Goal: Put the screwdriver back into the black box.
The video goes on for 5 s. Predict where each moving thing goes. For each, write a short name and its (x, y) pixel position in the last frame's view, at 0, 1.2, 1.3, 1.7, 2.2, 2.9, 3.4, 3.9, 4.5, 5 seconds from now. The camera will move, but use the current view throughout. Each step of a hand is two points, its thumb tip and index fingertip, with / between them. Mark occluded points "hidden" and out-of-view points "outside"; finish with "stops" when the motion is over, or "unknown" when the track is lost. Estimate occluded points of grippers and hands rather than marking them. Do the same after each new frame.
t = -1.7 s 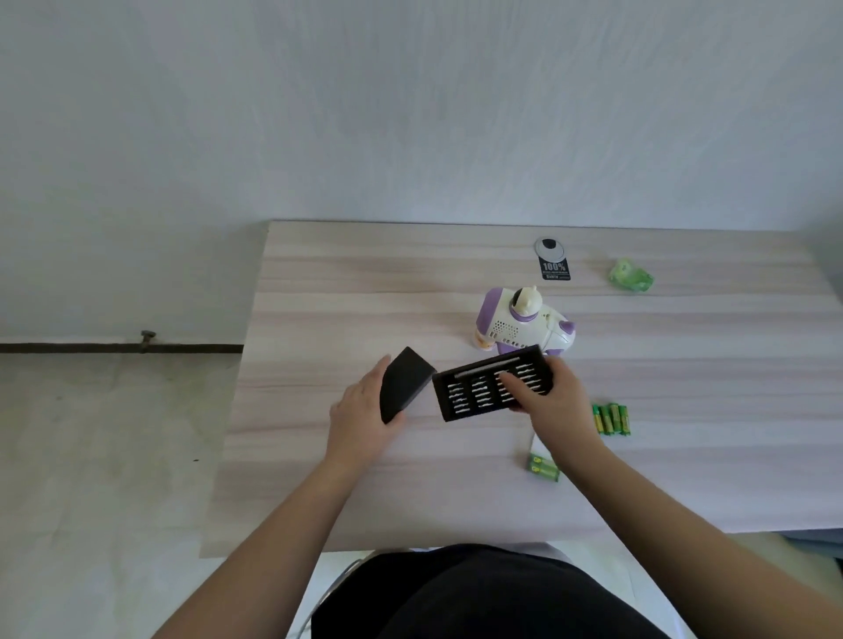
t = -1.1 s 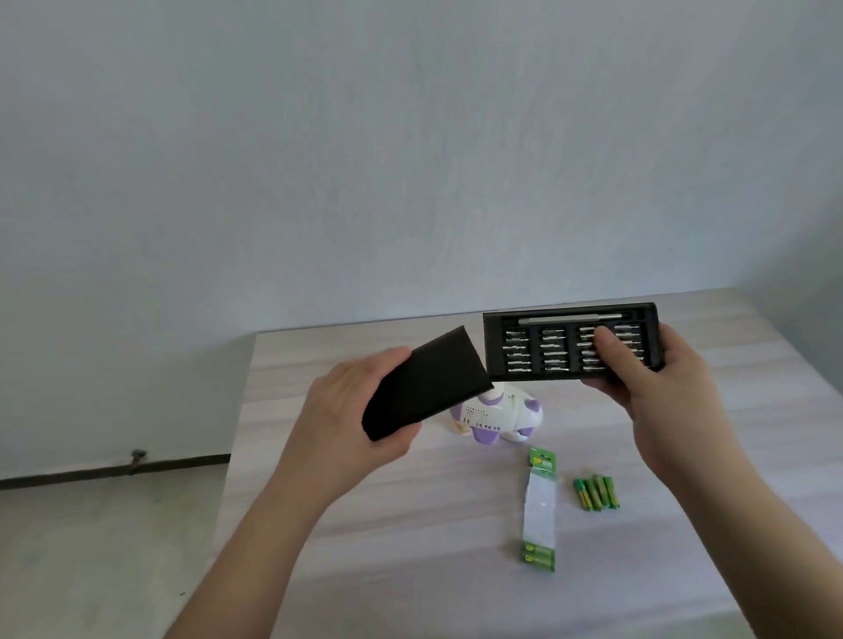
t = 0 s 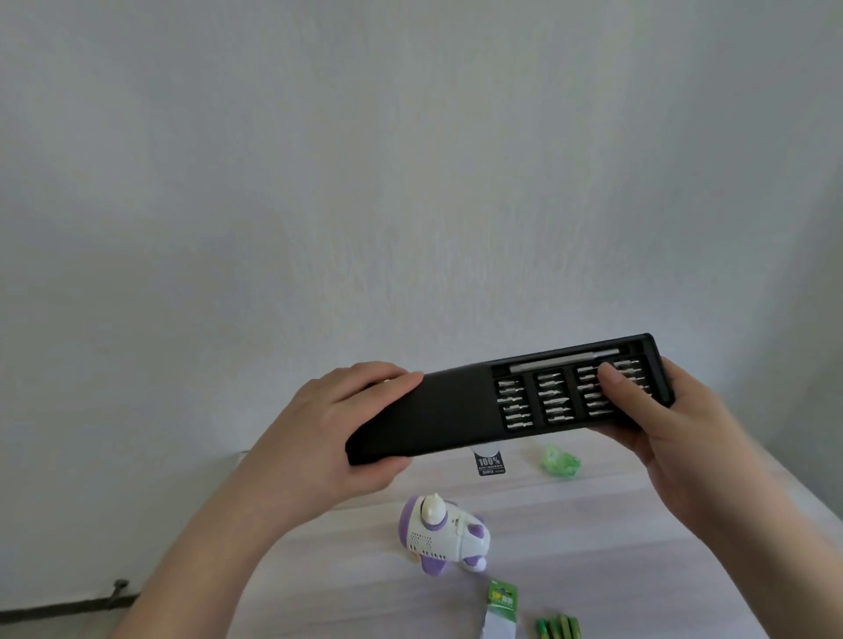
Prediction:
black box sleeve: (425, 415) (408, 418) (409, 421) (437, 425) (447, 429) (465, 432) (460, 440) (447, 468) (409, 530) (367, 631)
black screwdriver bit tray: (580, 383) (528, 417) (526, 418) (542, 422) (540, 422) (538, 411) hidden hidden hidden hidden
left hand: (405, 452)/(419, 374) (345, 353)/(355, 341) (359, 359)/(373, 353) (381, 373)/(399, 367) (387, 398)/(411, 383) (427, 432)/(424, 391) (429, 441)/(426, 428) (426, 476)/(410, 459) (395, 538)/(400, 519) (360, 638)/(354, 631)
right hand: (606, 370)/(586, 363) (570, 395)/(554, 373) (568, 391)/(552, 376) (591, 376)/(535, 390) (581, 377)/(526, 383) (489, 417)/(511, 378) (495, 424)/(488, 411) (482, 448)/(479, 427) (433, 475)/(433, 460) (456, 546)/(445, 546)

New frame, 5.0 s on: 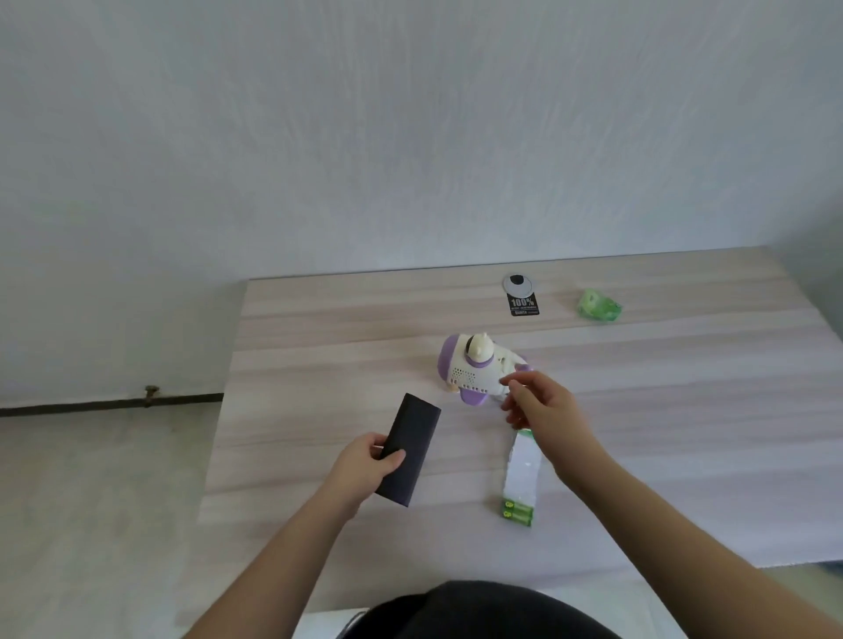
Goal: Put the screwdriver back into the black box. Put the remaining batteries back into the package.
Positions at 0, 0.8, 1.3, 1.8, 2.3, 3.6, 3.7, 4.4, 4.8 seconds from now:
green and clear battery package: (523, 469) (523, 469) (523, 469) (525, 459) (548, 456) (556, 353) (554, 352) (550, 359) (562, 360)
green AA battery: (570, 456) (570, 456) (570, 456) (566, 455) (576, 428) (560, 382) (555, 383) (578, 362) (578, 368)
left hand: (403, 454)/(395, 447) (406, 459)/(383, 457) (516, 485)/(496, 466) (536, 499)/(503, 459) (566, 493)/(536, 456) (532, 359)/(554, 345) (532, 360)/(554, 344) (540, 368)/(537, 347) (550, 365)/(554, 352)
right hand: (513, 387)/(501, 386) (525, 445)/(517, 448) (583, 443)/(585, 442) (564, 468)/(565, 438) (576, 441)/(568, 418) (575, 379)/(563, 367) (567, 381)/(558, 372) (585, 361)/(578, 365) (575, 370)/(574, 364)

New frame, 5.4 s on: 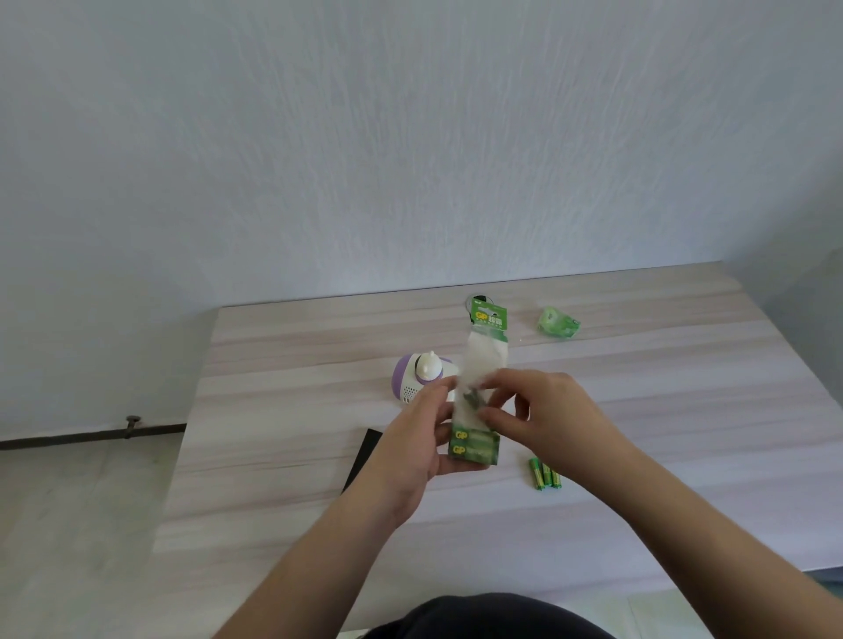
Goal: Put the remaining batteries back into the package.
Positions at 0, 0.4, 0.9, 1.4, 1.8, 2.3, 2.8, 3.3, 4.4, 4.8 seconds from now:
green and clear battery package: (481, 381) (483, 380) (485, 379) (476, 398) (465, 405) (463, 397) (483, 381) (487, 379) (500, 386) (492, 383)
green AA battery: (476, 401) (478, 417) (487, 420) (478, 438) (471, 442) (470, 435) (485, 422) (493, 418) (503, 428) (496, 424)
green AA battery: (537, 474) (537, 474) (537, 474) (537, 474) (536, 469) (542, 403) (532, 407) (517, 403) (525, 409) (512, 405)
green AA battery: (557, 478) (557, 478) (557, 478) (557, 478) (557, 478) (557, 478) hidden hidden (572, 459) (572, 394)
left hand: (453, 383)/(481, 381) (460, 402)/(479, 388) (464, 402)/(479, 386) (459, 419)/(464, 403) (451, 426)/(456, 411) (448, 414)/(459, 403) (462, 401)/(478, 388) (470, 397)/(482, 388) (489, 405)/(489, 397) (473, 392)/(489, 392)
right hand: (480, 409)/(471, 391) (477, 411)/(476, 417) (517, 399)/(497, 392) (540, 456)/(536, 450) (543, 470)/(538, 461) (529, 411)/(530, 404) (521, 410)/(511, 390) (513, 401)/(512, 395) (570, 468)/(572, 462) (569, 408)/(566, 390)

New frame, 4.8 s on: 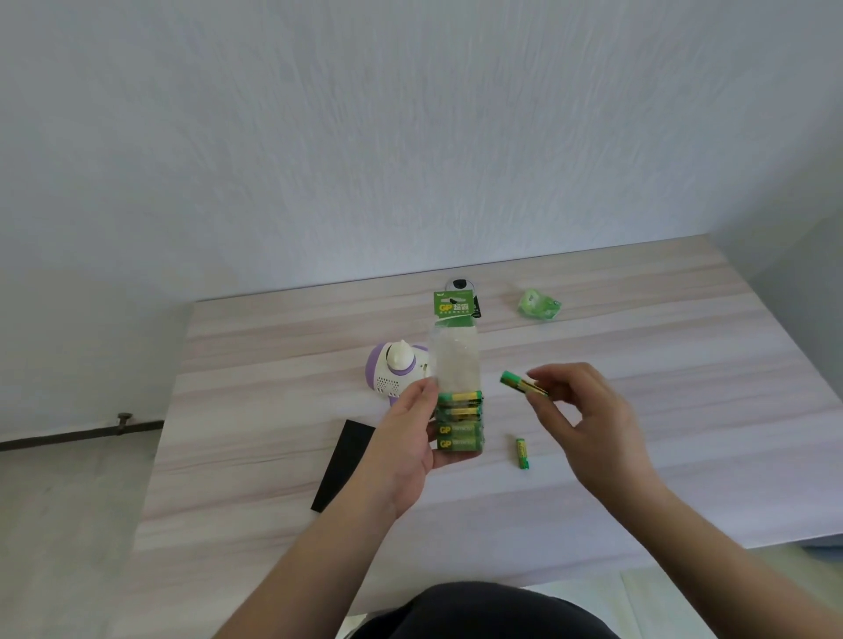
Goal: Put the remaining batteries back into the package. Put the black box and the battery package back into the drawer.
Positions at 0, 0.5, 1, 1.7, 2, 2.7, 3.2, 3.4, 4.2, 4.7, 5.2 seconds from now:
green and clear battery package: (457, 372) (470, 375) (453, 370) (442, 378) (439, 373) (428, 369) (398, 378) (383, 378) (358, 391) (348, 399) (359, 404)
green AA battery: (461, 414) (470, 419) (460, 412) (446, 419) (443, 412) (427, 412) (398, 422) (384, 423) (365, 439) (363, 445) (361, 454)
green AA battery: (462, 398) (470, 406) (461, 396) (445, 402) (436, 396) (399, 400) (354, 414) (338, 416) (303, 441) (295, 448) (304, 457)
green AA battery: (522, 453) (522, 453) (522, 453) (503, 423) (498, 369) (433, 373) (388, 379) (375, 382) (363, 396) (352, 399) (361, 412)
green AA battery: (522, 385) (484, 386) (458, 383) (446, 392) (441, 387) (426, 386) (397, 394) (384, 396) (358, 412) (353, 416) (358, 427)
left hand: (436, 383)/(454, 381) (446, 387)/(469, 382) (438, 383)/(455, 383) (423, 389)/(441, 389) (417, 379)/(440, 383) (401, 375)/(428, 374) (373, 382)/(400, 379) (362, 380)/(386, 382) (348, 398)/(361, 403) (332, 407)/(348, 404) (336, 410)/(350, 405)
right hand: (532, 395)/(528, 377) (490, 391)/(491, 364) (528, 368)/(517, 366) (498, 424)/(503, 428) (514, 373)/(493, 362) (445, 380)/(439, 367) (417, 396)/(403, 387) (391, 409)/(376, 391) (368, 401)/(372, 374) (371, 399)/(366, 385) (377, 416)/(369, 414)

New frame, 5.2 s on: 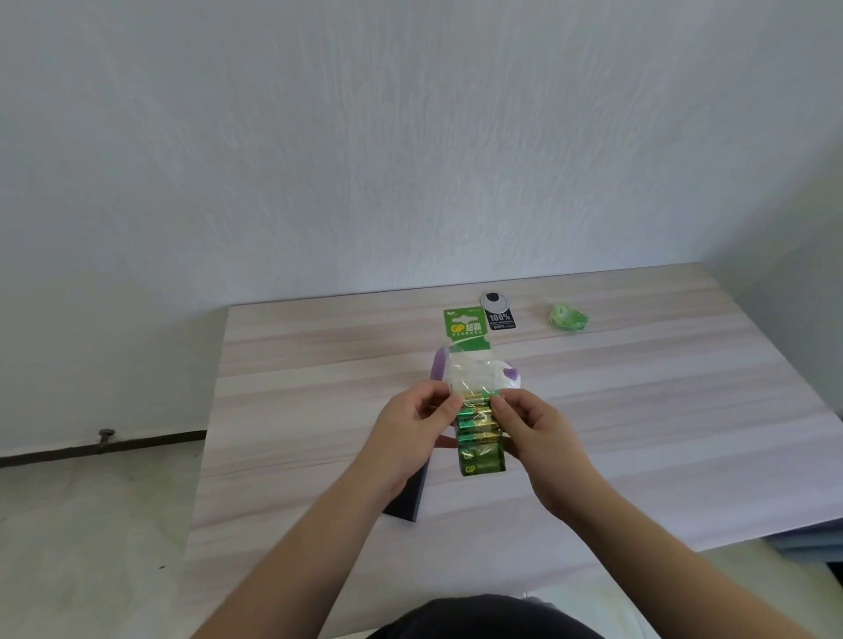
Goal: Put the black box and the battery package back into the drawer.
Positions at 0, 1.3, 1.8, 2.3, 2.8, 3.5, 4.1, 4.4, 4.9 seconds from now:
black box sleeve: (410, 490) (409, 466) (407, 468) (461, 449) (417, 538) hidden hidden hidden hidden
green and clear battery package: (474, 390) (504, 413) (515, 396) (544, 376) (471, 403) hidden hidden hidden hidden
green AA battery: (479, 436) (504, 452) (518, 438) (558, 413) (497, 439) hidden hidden hidden hidden
green AA battery: (478, 424) (504, 439) (517, 425) (554, 401) (487, 426) hidden hidden hidden hidden
green AA battery: (477, 398) (504, 416) (516, 402) (544, 379) (468, 401) hidden hidden hidden hidden
green AA battery: (477, 411) (504, 427) (516, 414) (549, 390) (476, 414) hidden hidden hidden hidden
left hand: (457, 394)/(464, 391) (423, 471)/(384, 457) (418, 473)/(389, 466) (453, 442)/(431, 440) (364, 531)/(376, 510) unknown
right hand: (494, 401)/(480, 401) (519, 421)/(510, 414) (532, 406)/(517, 402) (560, 377)/(548, 375) (483, 387)/(471, 394) unknown

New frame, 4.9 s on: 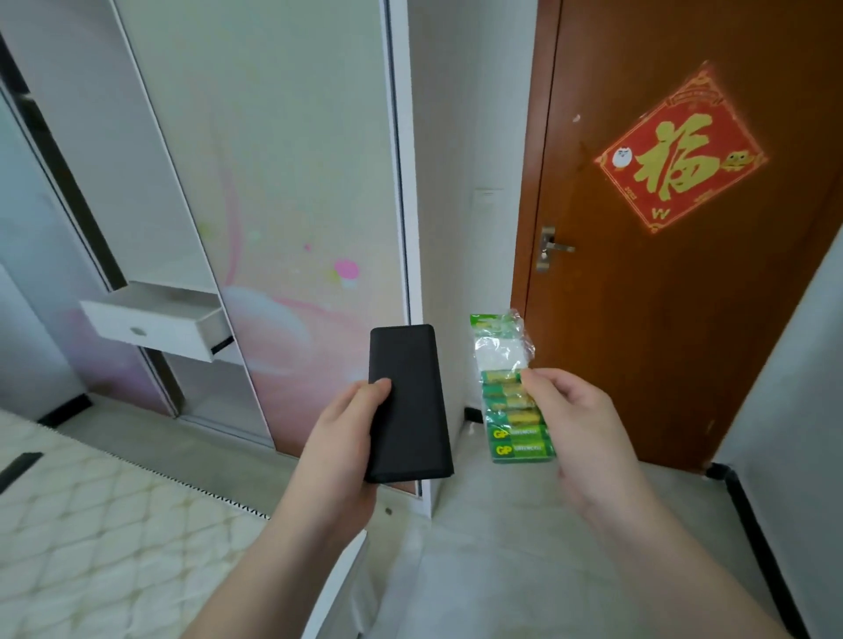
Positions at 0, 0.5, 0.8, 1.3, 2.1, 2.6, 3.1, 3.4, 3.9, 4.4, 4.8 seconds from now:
black box sleeve: (408, 402) (330, 326) (352, 312) (377, 286) (273, 285) (249, 286) (217, 278) (169, 273) (114, 266) (89, 258) (78, 253)
green and clear battery package: (510, 386) (400, 310) (407, 298) (419, 280) (312, 273) (280, 274) (247, 271) (198, 256) (153, 248) (117, 239) (102, 237)
green AA battery: (515, 416) (405, 329) (411, 315) (425, 292) (321, 282) (289, 283) (256, 280) (207, 266) (161, 256) (124, 248) (107, 245)
green AA battery: (512, 402) (403, 320) (409, 307) (422, 287) (318, 279) (285, 280) (252, 277) (204, 263) (157, 253) (121, 244) (105, 242)
green AA battery: (506, 377) (398, 302) (404, 292) (416, 276) (310, 270) (277, 273) (244, 270) (196, 255) (151, 247) (115, 239) (101, 237)
green AA battery: (508, 390) (401, 311) (407, 300) (419, 281) (314, 275) (281, 276) (248, 273) (200, 259) (154, 250) (118, 242) (103, 240)
left hand: (393, 381)/(406, 392) (315, 314)/(325, 322) (340, 303)/(345, 310) (367, 280)/(368, 286) (264, 282)/(269, 283) (240, 282)/(243, 285) (207, 275)/(213, 277) (158, 271)/(163, 274) (103, 261)/(110, 268) (79, 254)/(87, 258) (69, 249)/(78, 254)
right hand: (522, 372)/(508, 376) (407, 296)/(398, 302) (413, 286)/(405, 291) (422, 271)/(417, 277) (315, 267)/(312, 269) (281, 270)/(278, 272) (250, 267)/(247, 268) (201, 254)/(198, 254) (156, 244)/(152, 246) (122, 236)/(118, 238) (107, 233)/(103, 236)

